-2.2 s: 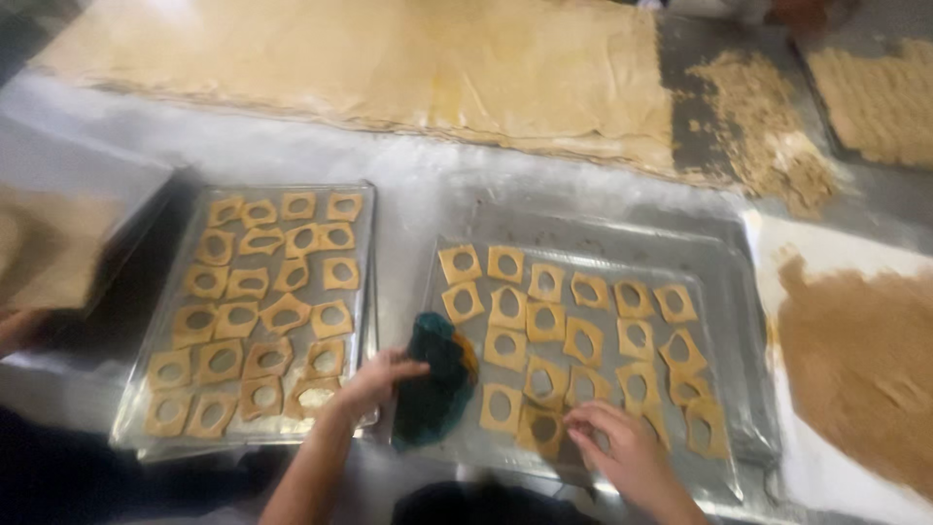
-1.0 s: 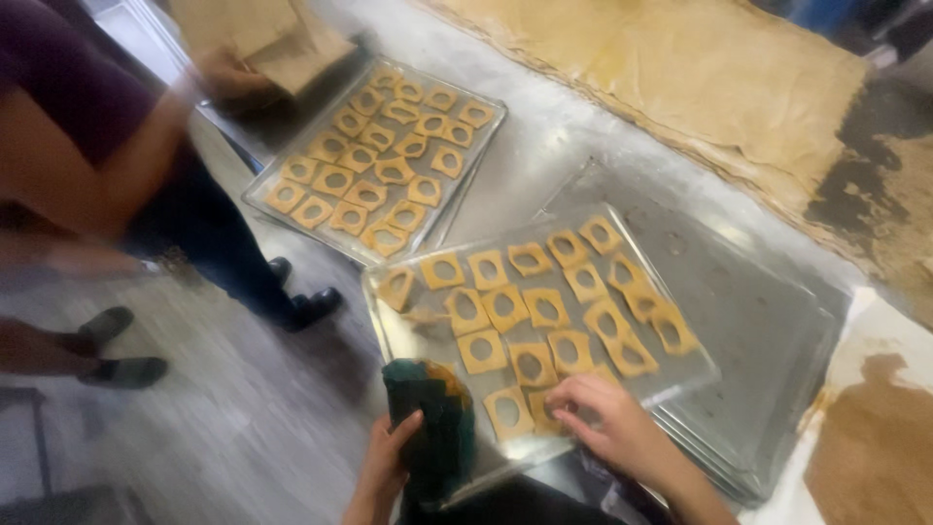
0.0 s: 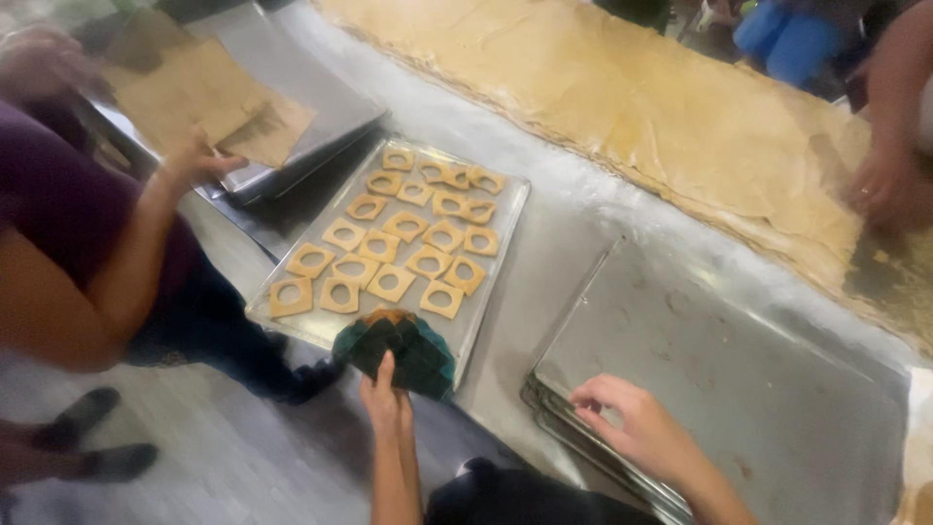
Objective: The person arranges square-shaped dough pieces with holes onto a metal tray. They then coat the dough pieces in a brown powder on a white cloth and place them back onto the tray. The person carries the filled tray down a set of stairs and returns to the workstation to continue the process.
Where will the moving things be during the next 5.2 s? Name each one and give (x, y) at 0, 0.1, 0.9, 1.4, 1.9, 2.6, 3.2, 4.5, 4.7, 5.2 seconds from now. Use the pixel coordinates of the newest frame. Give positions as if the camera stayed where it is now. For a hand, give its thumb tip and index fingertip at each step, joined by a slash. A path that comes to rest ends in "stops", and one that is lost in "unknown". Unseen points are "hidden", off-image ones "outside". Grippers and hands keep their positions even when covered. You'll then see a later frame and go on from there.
metal tray filled with dough squares: (401, 255) (404, 251) (421, 245) stops
dark green and orange cloth: (397, 350) (396, 342) (298, 439) (350, 495) (408, 414) (702, 487) (724, 499) (550, 340) (557, 330) (555, 283)
metal tray with ring marks: (722, 386) (722, 386) (722, 386) (722, 386) (722, 386) (722, 386) (680, 377) (740, 398) (755, 389) (755, 389)
left hand: (388, 355)/(380, 340) (387, 346)/(381, 332) (261, 442)/(282, 427) (329, 493)/(334, 504) (386, 400)/(403, 398) (695, 494)/(716, 459) (727, 497)/(710, 467) (581, 307)/(563, 310) (578, 304)/(561, 296) (564, 286)/(553, 260)
right hand: (582, 414)/(577, 405) (577, 407)/(573, 397) (465, 373)/(457, 356) (384, 325)/(370, 298) (447, 324)/(443, 306) (705, 501)/(729, 473) outside outside outside outside

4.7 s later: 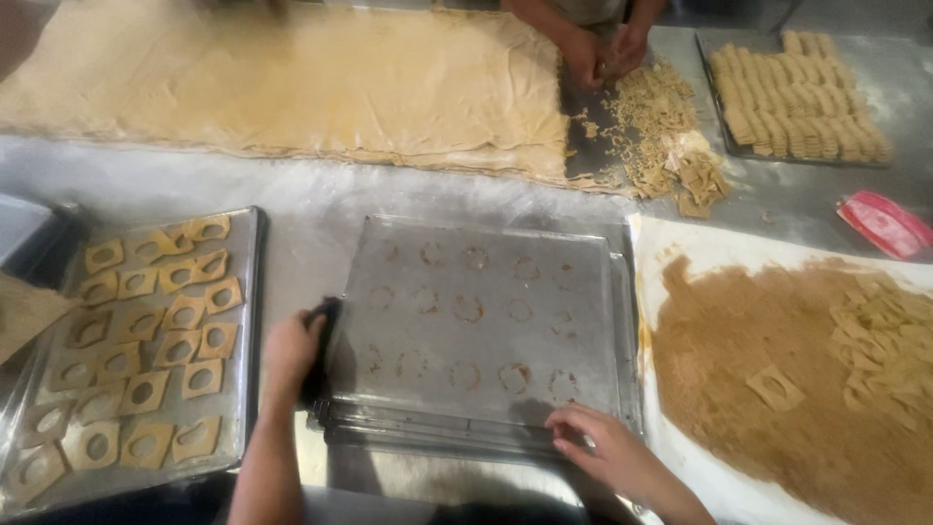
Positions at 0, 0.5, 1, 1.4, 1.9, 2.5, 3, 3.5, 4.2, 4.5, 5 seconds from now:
dark green and orange cloth: (319, 350) (305, 305) stops
heap of square dough pieces: (885, 343) (885, 343) (885, 343) (885, 343) (888, 335) (929, 352) outside outside outside stops
left hand: (322, 317)/(311, 316) (313, 303)/(293, 285) (388, 273)/(386, 253) (670, 361)/(689, 355) (746, 366)/(762, 347) (882, 331)/(881, 291) (809, 346)/(791, 307) (722, 348)/(722, 329) (705, 402)/(717, 383) (701, 400)/(707, 378) (671, 312)/(659, 312)
right hand: (557, 446)/(552, 429) (558, 435)/(554, 420) (670, 419)/(670, 410) (732, 378)/(734, 363) (876, 318)/outside (918, 322)/outside (842, 322)/(841, 296) (794, 336)/(787, 314) (779, 354)/(775, 352) (758, 425)/(761, 421) (724, 353)/(730, 342)

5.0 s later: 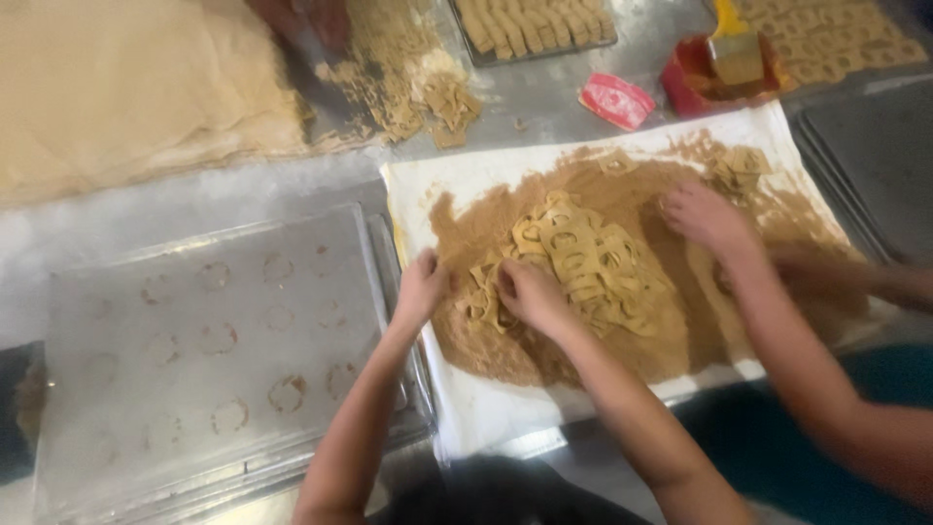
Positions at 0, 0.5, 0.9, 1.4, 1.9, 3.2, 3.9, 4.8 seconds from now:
bunch of square dough pieces with holes: (476, 294) (482, 278) (487, 266) (483, 273) (477, 287) hidden (490, 292) (485, 294)
left hand: (452, 265)/(446, 266) (493, 269)/(484, 238) (490, 253)/(486, 230) (477, 275)/(471, 254) (475, 293)/(463, 265) (482, 323)/(493, 296) (483, 312)/(492, 269) (475, 296)/(486, 267)
right hand: (504, 291)/(506, 280) (533, 356)/(530, 341) (588, 264)/(601, 258) (574, 249)/(579, 238) (538, 314)/(534, 294) (540, 334)/(531, 315) (518, 302)/(514, 281) (502, 314)/(510, 278)

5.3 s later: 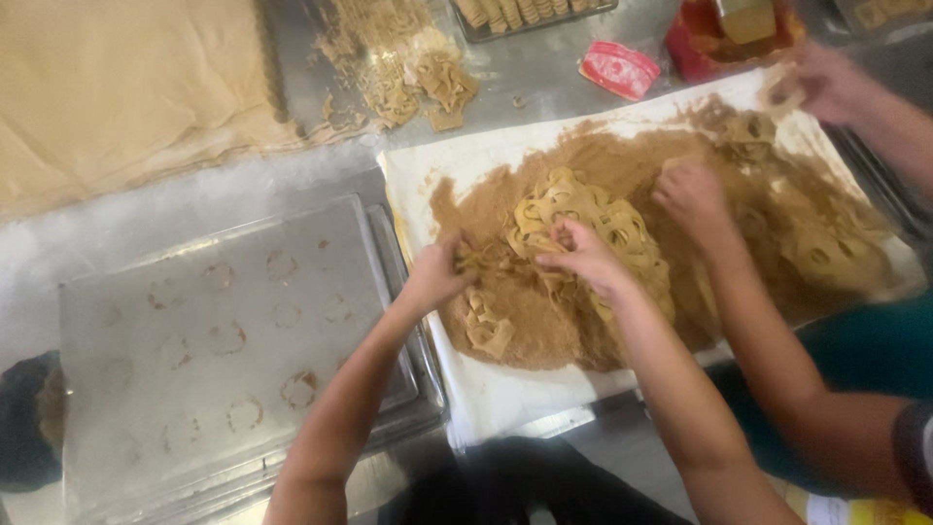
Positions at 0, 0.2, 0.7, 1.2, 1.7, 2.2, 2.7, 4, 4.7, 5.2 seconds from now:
bunch of square dough pieces with holes: hidden hidden (488, 321) (493, 322) (541, 279) (527, 272) (516, 269) (192, 336) (127, 281) (154, 336)
bunch of square dough pieces with holes: (472, 260) (471, 271) (463, 271) (472, 290) (469, 252) (477, 252) (483, 261) outside (46, 316) (16, 366)
left hand: (475, 275)/(473, 249) (464, 284)/(468, 250) (458, 269)/(463, 243) (473, 305)/(478, 274) (472, 260)/(466, 239) (478, 283)/(481, 218) (491, 277)/(476, 233) outside (85, 292)/(84, 282) (74, 343)/(75, 320)
right hand: (539, 255)/(545, 242) (545, 251)/(548, 239) (524, 314)/(537, 305) (505, 349)/(504, 339) (542, 267)/(562, 262) (522, 286)/(532, 281) (517, 264)/(526, 248) (209, 343)/(186, 316) (136, 278)/(115, 260) (169, 327)/(148, 309)

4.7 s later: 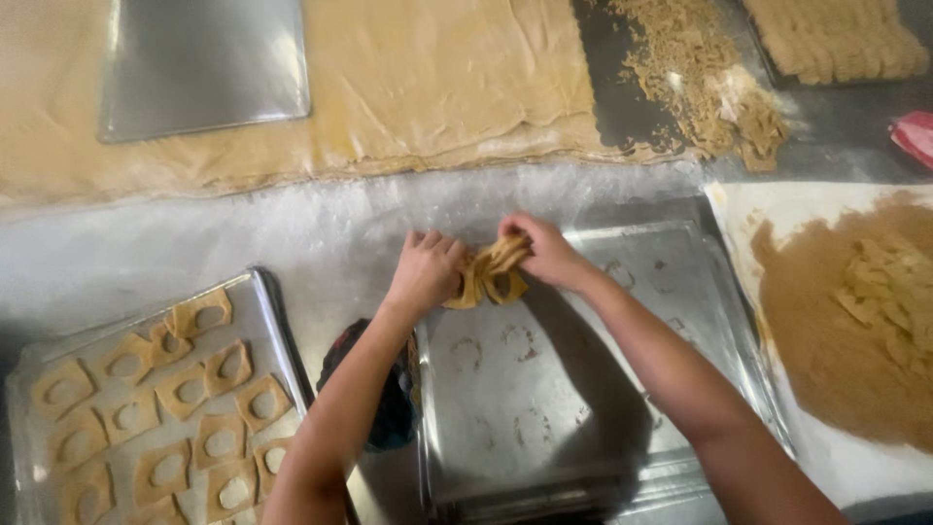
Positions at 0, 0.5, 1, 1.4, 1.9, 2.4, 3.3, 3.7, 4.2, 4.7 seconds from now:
bunch of square dough pieces with holes: (504, 262) (519, 321) (520, 327) (508, 307) (522, 292) (599, 372) (536, 456) (569, 388) (549, 272) (564, 328)
bunch of square dough pieces with holes: (464, 284) (475, 328) (476, 344) (501, 370) (473, 332) (495, 406) (482, 465) stops
left hand: (453, 266)/(459, 256) (470, 314)/(480, 293) (461, 333)/(471, 310) (489, 381)/(497, 351) (468, 321)/(478, 298) (471, 407)/(487, 379) (477, 447)/(485, 428) (502, 445)/(517, 422) (535, 435)/(537, 419) (515, 312)/(516, 298)
right hand: (511, 261)/(502, 241) (535, 314)/(519, 293) (532, 310)/(519, 298) (517, 301)/(516, 285) (519, 289)/(522, 280) (580, 371)/(588, 348) (547, 435)/(534, 421) (578, 387)/(558, 368) (559, 259)/(553, 243) (569, 314)/(565, 304)

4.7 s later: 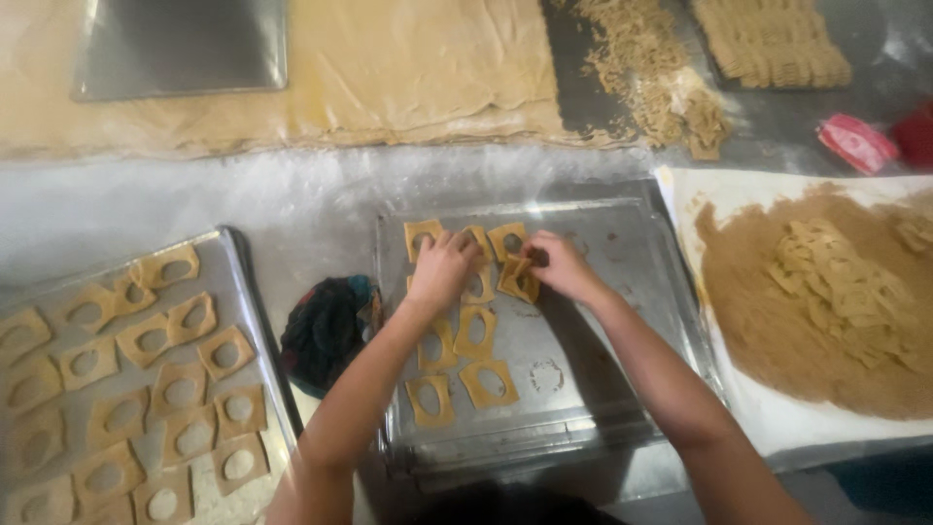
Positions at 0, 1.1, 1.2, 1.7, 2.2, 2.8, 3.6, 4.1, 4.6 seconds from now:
bunch of square dough pieces with holes: (519, 277) (514, 318) (517, 324) (517, 324) (520, 320) (514, 327) stops
heap of square dough pieces: (838, 289) (838, 289) (838, 289) (838, 289) (838, 289) (838, 289) (869, 272) (926, 257) (866, 267)
left hand: (475, 265)/(476, 252) (455, 255)/(462, 250) (454, 251)/(462, 246) (456, 264)/(467, 255) (484, 314)/(492, 295) (694, 271)/(705, 258) (844, 250)/(834, 226) (879, 197)/(858, 193) (764, 280)/(772, 266)
right hand: (526, 268)/(522, 258) (527, 296)/(524, 285) (524, 283)/(523, 272) (518, 310)/(514, 293) (524, 319)/(520, 306) (696, 289)/(695, 277) (838, 269)/(859, 223) outside (835, 292)/(833, 271)

